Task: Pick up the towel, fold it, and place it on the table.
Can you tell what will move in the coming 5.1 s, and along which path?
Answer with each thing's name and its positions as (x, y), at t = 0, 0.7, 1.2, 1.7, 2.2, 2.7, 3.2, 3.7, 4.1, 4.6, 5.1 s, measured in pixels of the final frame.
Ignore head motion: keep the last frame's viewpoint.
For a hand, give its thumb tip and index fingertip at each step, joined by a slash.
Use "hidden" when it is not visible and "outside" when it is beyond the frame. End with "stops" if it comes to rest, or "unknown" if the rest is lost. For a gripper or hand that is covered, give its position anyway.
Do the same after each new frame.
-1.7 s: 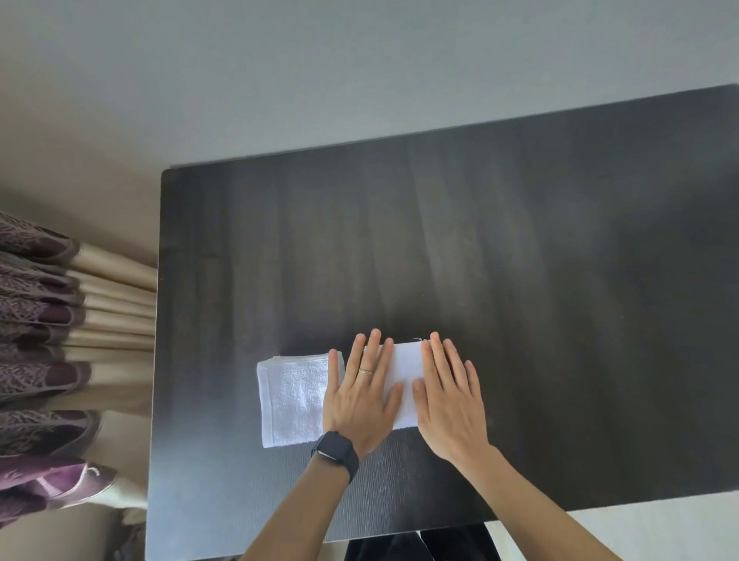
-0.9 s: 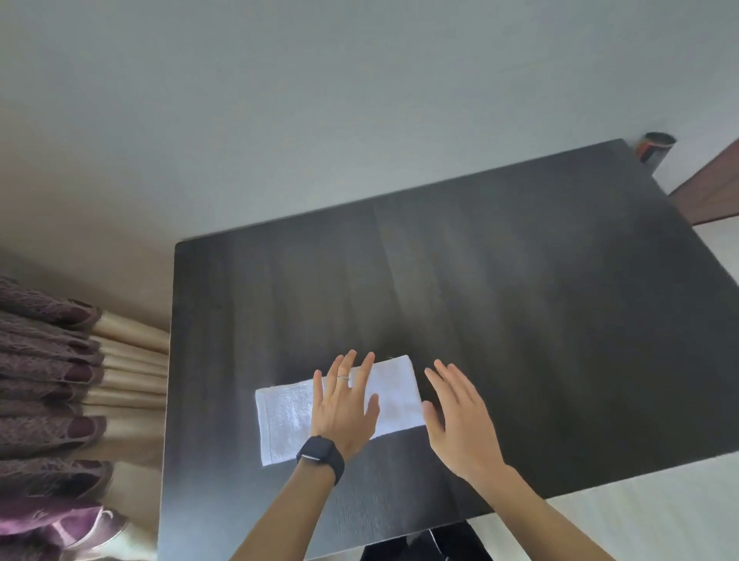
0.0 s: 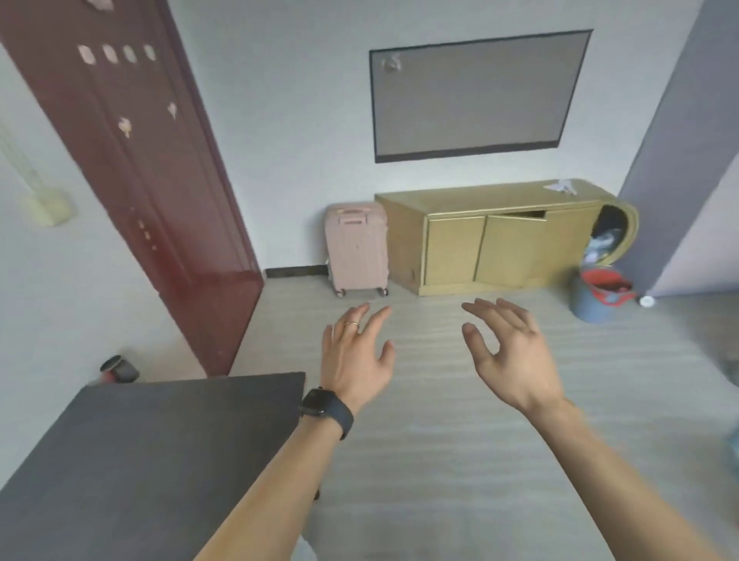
white towel: (561, 186) (561, 186) (561, 186) (561, 186) (561, 186) (561, 186) (564, 185) (560, 162) (545, 165) (523, 171) (512, 157)
left hand: (388, 342)/(385, 309) (526, 195)/(526, 173) (541, 138)/(543, 122) (546, 139)/(547, 129) (536, 158)/(536, 152) (538, 175)/(537, 172) (536, 196)/(534, 192) (549, 168)/(545, 164) (542, 156)/(540, 160) (509, 156)/(508, 161) (498, 152)/(498, 148)
right hand: (470, 326)/(465, 310) (622, 184)/(620, 173) (609, 132)/(607, 129) (599, 134)/(598, 133) (571, 159)/(571, 157) (568, 177)/(570, 179) (575, 190)/(577, 193) (562, 160)/(557, 158) (554, 152)/(553, 150) (542, 154)/(542, 157) (533, 151)/(532, 151)

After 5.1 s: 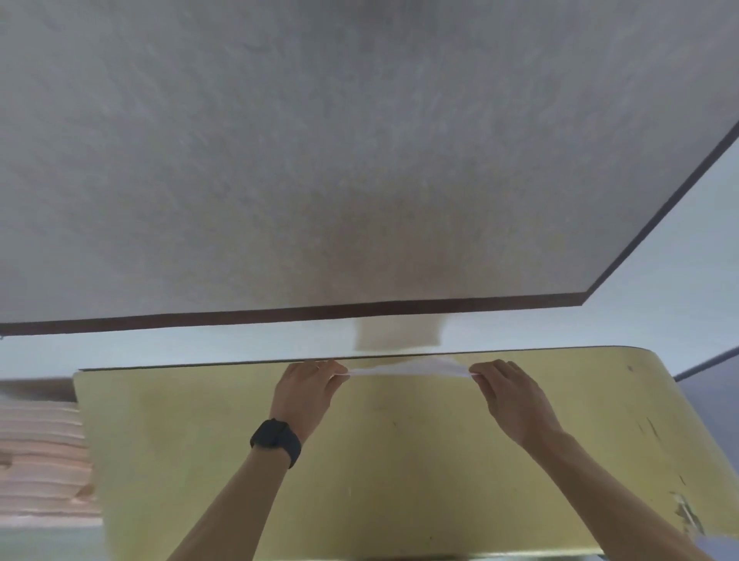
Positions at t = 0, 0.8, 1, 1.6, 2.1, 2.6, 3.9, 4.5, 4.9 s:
white towel: (410, 368) (410, 499) (409, 489) (408, 488) (403, 488) (398, 487) (395, 489) (393, 459) (393, 456)
left hand: (345, 387)/(343, 381) (356, 524)/(359, 521) (350, 475)/(352, 470) (348, 460)/(351, 457) (362, 461)/(364, 457) (357, 458)/(360, 461) (375, 560)/(378, 552) (369, 433)/(369, 439) (371, 426)/(369, 436)
right hand: (479, 379)/(476, 374) (480, 534)/(477, 534) (467, 468)/(466, 468) (458, 446)/(453, 444) (441, 456)/(437, 447) (413, 440)/(409, 439) (429, 560)/(423, 547) (419, 435)/(416, 435) (418, 426)/(419, 432)

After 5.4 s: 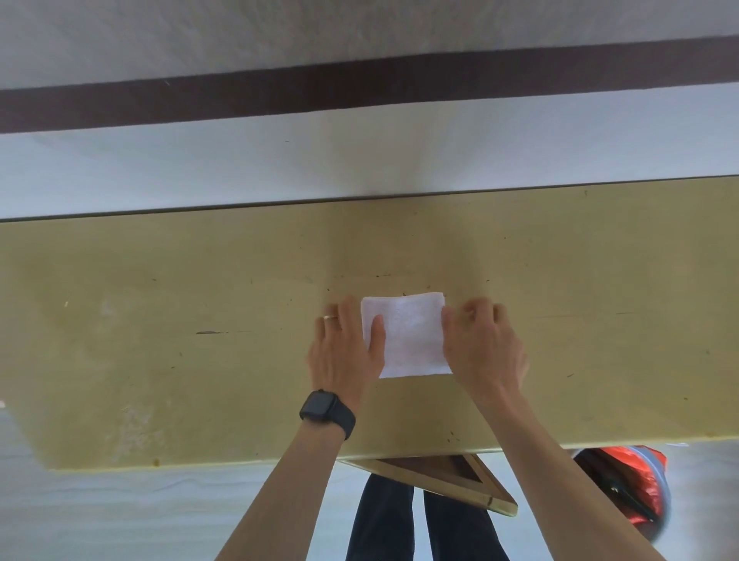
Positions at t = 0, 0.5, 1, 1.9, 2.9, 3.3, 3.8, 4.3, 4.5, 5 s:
white towel: (408, 334) (408, 337) (410, 399) (404, 406) hidden hidden hidden hidden hidden hidden
left hand: (375, 316)/(351, 306) (395, 348)/(388, 307) (386, 401)/(361, 362) (380, 403)/(371, 395) unknown
right hand: (454, 306)/(466, 312) (423, 351)/(432, 310) (434, 402)/(450, 370) (428, 395)/(424, 392) unknown

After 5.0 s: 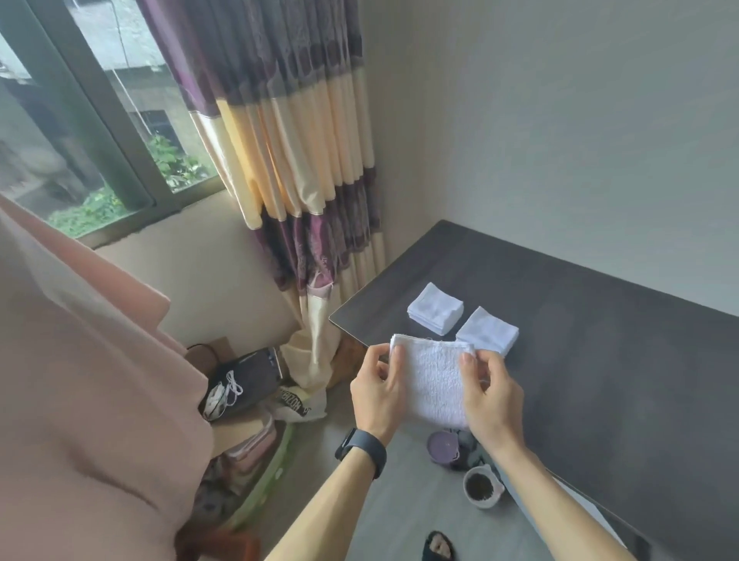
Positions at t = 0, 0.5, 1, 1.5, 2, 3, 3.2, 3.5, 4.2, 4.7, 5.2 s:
white towel: (432, 381) (427, 304) (433, 297) (434, 301) (436, 299) (437, 305) (439, 306) (441, 296) (440, 288) (455, 244) (465, 227)
stack of folded white towels: (435, 309) (435, 309) (435, 309) (435, 309) (435, 309) (435, 308) (438, 308) (440, 297) (438, 290) (453, 247) (463, 231)
stack of folded white towels: (488, 333) (488, 333) (488, 333) (488, 333) (488, 333) (483, 334) (477, 331) (478, 320) (477, 309) (486, 256) (494, 239)
left hand: (398, 345)/(400, 360) (413, 276)/(415, 285) (424, 275)/(424, 283) (426, 282)/(423, 286) (431, 301)/(439, 289) (430, 297)/(429, 306) (433, 298)/(432, 307) (434, 304)/(431, 282) (425, 303)/(444, 288) (446, 255)/(459, 243) (455, 237)/(470, 227)
right hand: (467, 357)/(464, 367) (452, 293)/(449, 300) (456, 291)/(454, 299) (459, 297)/(457, 306) (442, 295)/(457, 293) (486, 335)/(496, 346) (480, 333)/(488, 343) (476, 328)/(504, 326) (471, 328)/(479, 311) (483, 269)/(488, 256) (491, 249)/(497, 238)

